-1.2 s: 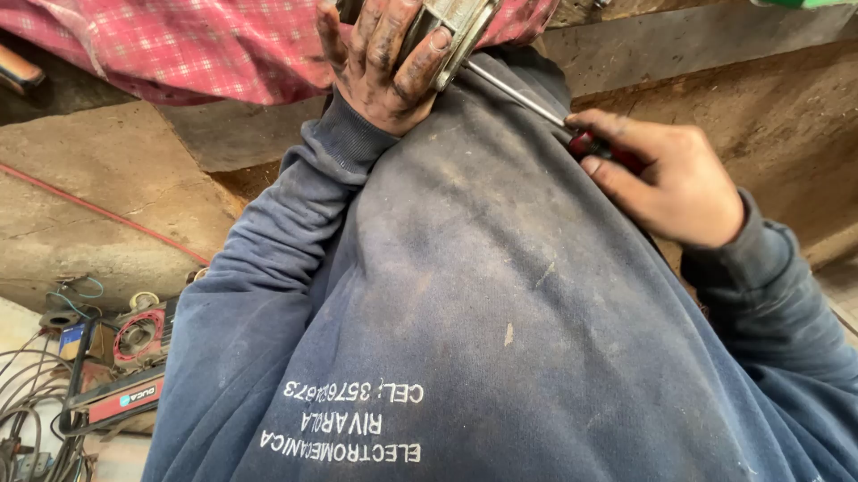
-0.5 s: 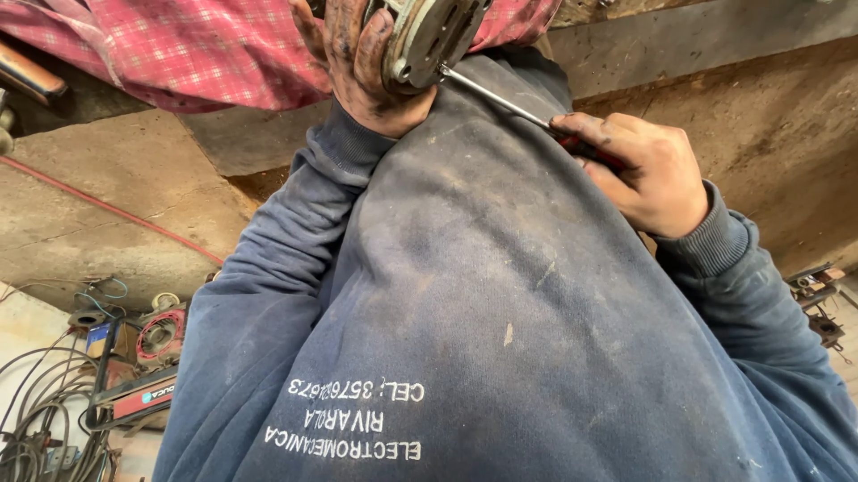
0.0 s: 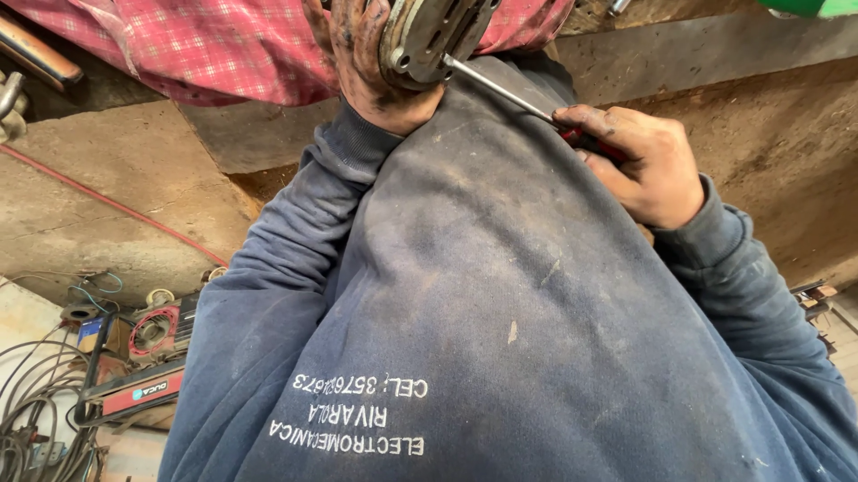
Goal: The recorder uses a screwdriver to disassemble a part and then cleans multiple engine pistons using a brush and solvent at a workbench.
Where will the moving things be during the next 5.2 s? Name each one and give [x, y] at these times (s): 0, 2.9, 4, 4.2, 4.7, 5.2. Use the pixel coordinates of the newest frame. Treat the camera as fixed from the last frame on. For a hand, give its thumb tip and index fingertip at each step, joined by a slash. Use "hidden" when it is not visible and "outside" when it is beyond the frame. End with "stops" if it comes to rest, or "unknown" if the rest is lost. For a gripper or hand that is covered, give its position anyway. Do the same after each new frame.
finned metal compressor cylinder: [426, 33] [229, 304] [230, 292] [225, 272] [250, 248] [388, 158]
red-handled screwdriver: [550, 120] hidden [265, 79] [249, 69] [329, 92] outside
left hand: [430, 64]/[381, 13] [233, 344]/[217, 315] [243, 333]/[221, 298] [240, 304]/[215, 282] [278, 265]/[181, 228] [393, 234]/[395, 128]

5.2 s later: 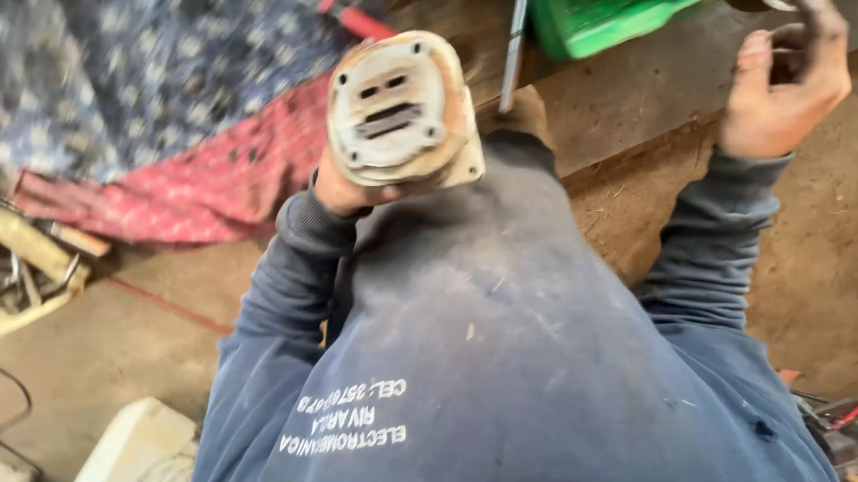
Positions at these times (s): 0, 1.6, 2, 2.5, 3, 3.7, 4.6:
finned metal compressor cylinder: [399, 114] outside outside outside outside outside outside
left hand: [408, 189]/[404, 89] outside outside outside outside outside outside
right hand: [746, 40]/outside outside outside outside outside outside outside

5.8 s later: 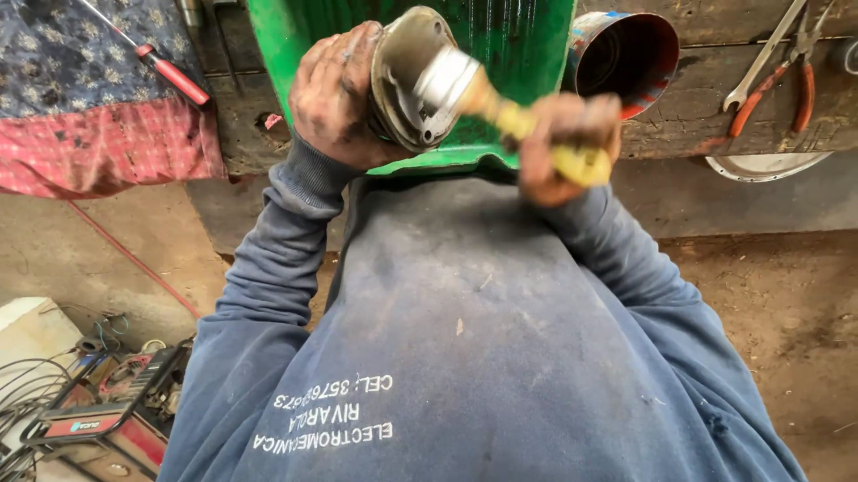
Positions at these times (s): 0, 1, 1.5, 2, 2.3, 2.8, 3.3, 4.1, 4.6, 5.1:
finned metal compressor cylinder: [413, 80] [416, 95] [415, 95] [402, 80] [382, 70] [343, 81] [331, 83] [319, 82] [348, 80] [322, 67]
yellow-handled paintbrush: [499, 111] [528, 65] [523, 142] [543, 117] [636, 93] [738, 87] [651, 67] [412, 99] [406, 88] [401, 77]
left hand: [424, 118]/[370, 29] [414, 128]/[379, 44] [426, 136]/[372, 44] [429, 131]/[343, 24] [411, 136]/[329, 16] [259, 87]/[352, 19] [357, 131]/[237, 63] [381, 96]/[272, 33] [383, 93]/[264, 36] [371, 79]/[267, 28]
right hand: [552, 86]/[571, 83] [572, 61]/[591, 68] [561, 162]/[591, 140] [600, 133]/[624, 108] [704, 112]/[738, 87] [815, 102]/[844, 92] [656, 64]/[664, 67] [413, 122]/[421, 121] [411, 110]/[406, 104] [417, 119]/[417, 100]

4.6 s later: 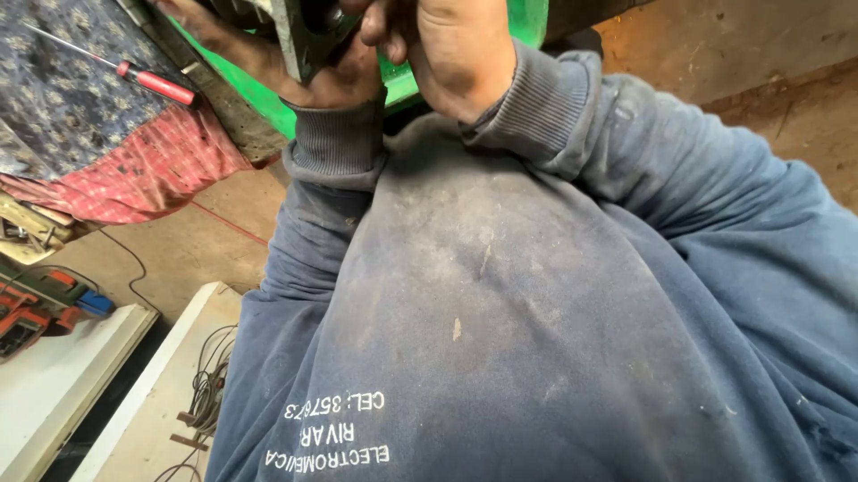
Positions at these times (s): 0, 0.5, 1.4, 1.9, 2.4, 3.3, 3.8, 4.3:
finned metal compressor cylinder: [298, 27] [252, 26] [275, 11] [271, 7] outside [293, 39] [304, 32] [302, 32]
yellow-handled paintbrush: [340, 19] [324, 7] outside outside [396, 4] [541, 8] [470, 30] [405, 49]
left hand: [345, 25]/[182, 12] [322, 14]/[160, 6] [314, 13]/outside [341, 17]/outside outside [214, 63]/outside [383, 34]/[207, 23] [374, 27]/[195, 12]
right hand: [369, 44]/[364, 35] [374, 58]/[358, 32] [352, 34]/[351, 14] [377, 51]/[396, 46] [343, 16]/[333, 12] [445, 15]/[425, 14] unknown

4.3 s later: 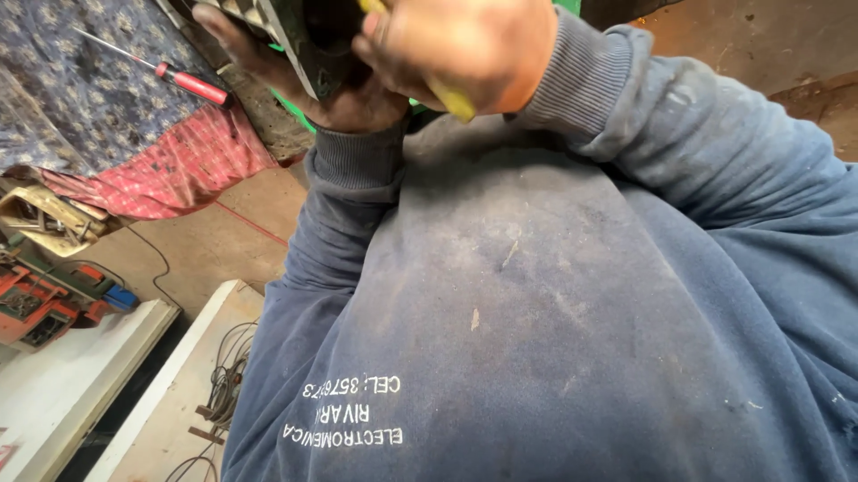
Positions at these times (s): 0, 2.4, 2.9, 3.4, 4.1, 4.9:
finned metal compressor cylinder: [311, 37] [327, 54] [316, 57] [305, 61] stops
yellow-handled paintbrush: [409, 51] outside [419, 79] [441, 34] [414, 76] [437, 46]
left hand: [381, 31]/[210, 22] [242, 70]/outside [260, 75]/[259, 17] [385, 43]/[201, 38] [378, 58]/[232, 29] [371, 32]/[231, 20]
right hand: [379, 56]/[395, 47] outside/[799, 13] [381, 72]/[378, 53] [386, 49]/[385, 42] [368, 99]/[367, 74] [364, 67]/[355, 58]

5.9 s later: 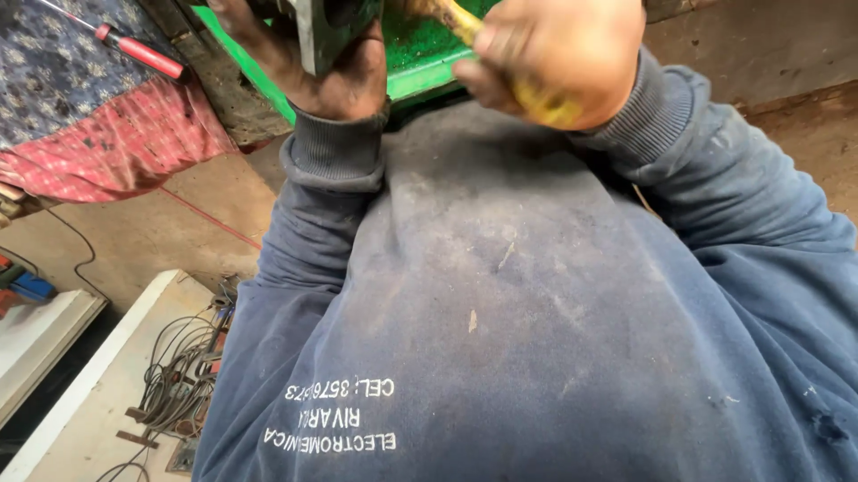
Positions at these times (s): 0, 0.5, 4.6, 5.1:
finned metal compressor cylinder: [328, 24] [318, 23] hidden [427, 30]
yellow-handled paintbrush: [476, 33] [470, 29] [566, 21] outside
left hand: [386, 12]/[230, 8] [361, 20]/[238, 5] unknown
right hand: [465, 64]/[480, 34] [472, 74]/[469, 43] [602, 38]/outside [570, 29]/outside

